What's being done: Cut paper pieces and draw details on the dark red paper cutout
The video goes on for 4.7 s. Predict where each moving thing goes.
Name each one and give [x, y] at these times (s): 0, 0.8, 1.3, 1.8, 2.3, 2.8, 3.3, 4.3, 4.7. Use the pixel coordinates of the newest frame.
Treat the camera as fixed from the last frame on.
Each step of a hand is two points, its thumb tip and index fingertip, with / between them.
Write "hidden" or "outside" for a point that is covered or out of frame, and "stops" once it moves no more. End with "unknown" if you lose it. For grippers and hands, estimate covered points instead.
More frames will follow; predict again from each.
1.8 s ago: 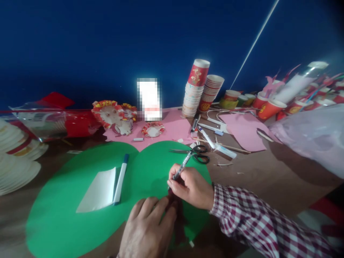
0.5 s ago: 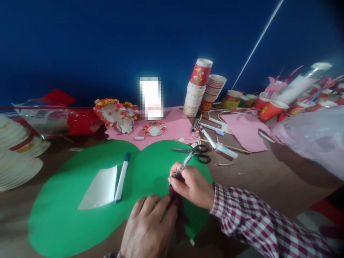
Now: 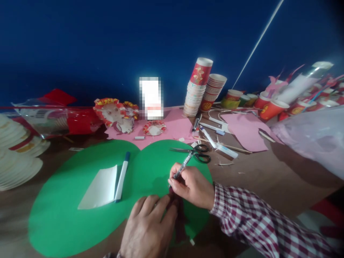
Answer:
left hand: [173, 213]/[177, 204] [174, 214]/[176, 212] [182, 221]/[181, 202] [178, 219]/[179, 200] [174, 220]/[178, 200] stops

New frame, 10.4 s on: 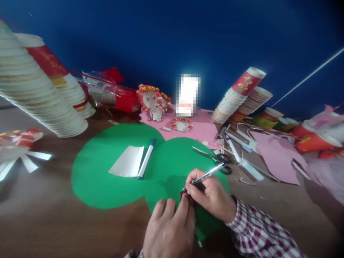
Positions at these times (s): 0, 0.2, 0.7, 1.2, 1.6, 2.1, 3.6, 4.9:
black and clear gel pen: [204, 178] [204, 178] [206, 174] [219, 163] [222, 165] [263, 190] [216, 225] [209, 225]
left hand: [187, 214]/[191, 198] [187, 214]/[190, 201] [187, 214]/[192, 197] [189, 206]/[192, 199] [189, 196]/[191, 199] [189, 197]/[191, 195] [187, 193]/[192, 196] [187, 192]/[192, 195]
right hand: [188, 185]/[188, 187] [188, 186]/[188, 188] [190, 179]/[191, 183] [209, 162]/[206, 165] [214, 162]/[211, 166] [246, 184]/[242, 184] [190, 208]/[190, 205] [187, 206]/[186, 201]

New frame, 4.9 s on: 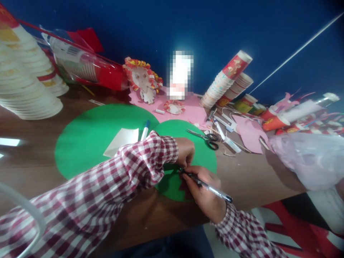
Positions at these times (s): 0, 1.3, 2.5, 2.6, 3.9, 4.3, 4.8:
black and clear gel pen: [205, 186] [209, 181] [209, 181] [209, 178] [209, 179] [209, 179] [209, 176]

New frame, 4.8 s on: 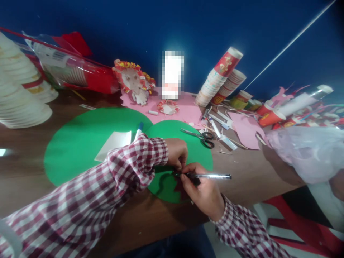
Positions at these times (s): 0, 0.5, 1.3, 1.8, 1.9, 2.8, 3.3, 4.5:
black and clear gel pen: [203, 176] [203, 177] [203, 175] [203, 176] [203, 176] [203, 174] [203, 174] [223, 169]
right hand: [183, 175]/[183, 174] [183, 176]/[183, 177] [183, 176]/[183, 176] [183, 178]/[184, 178] [183, 178]/[184, 178] [184, 177]/[184, 178] [182, 178]/[184, 178] [202, 165]/[202, 170]

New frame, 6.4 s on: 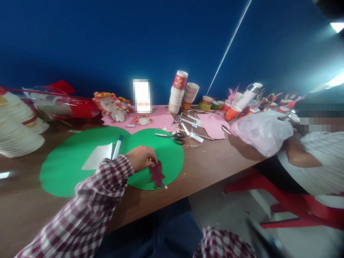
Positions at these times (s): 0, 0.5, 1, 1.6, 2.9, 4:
black and clear gel pen: hidden hidden [213, 197] [167, 163] stops

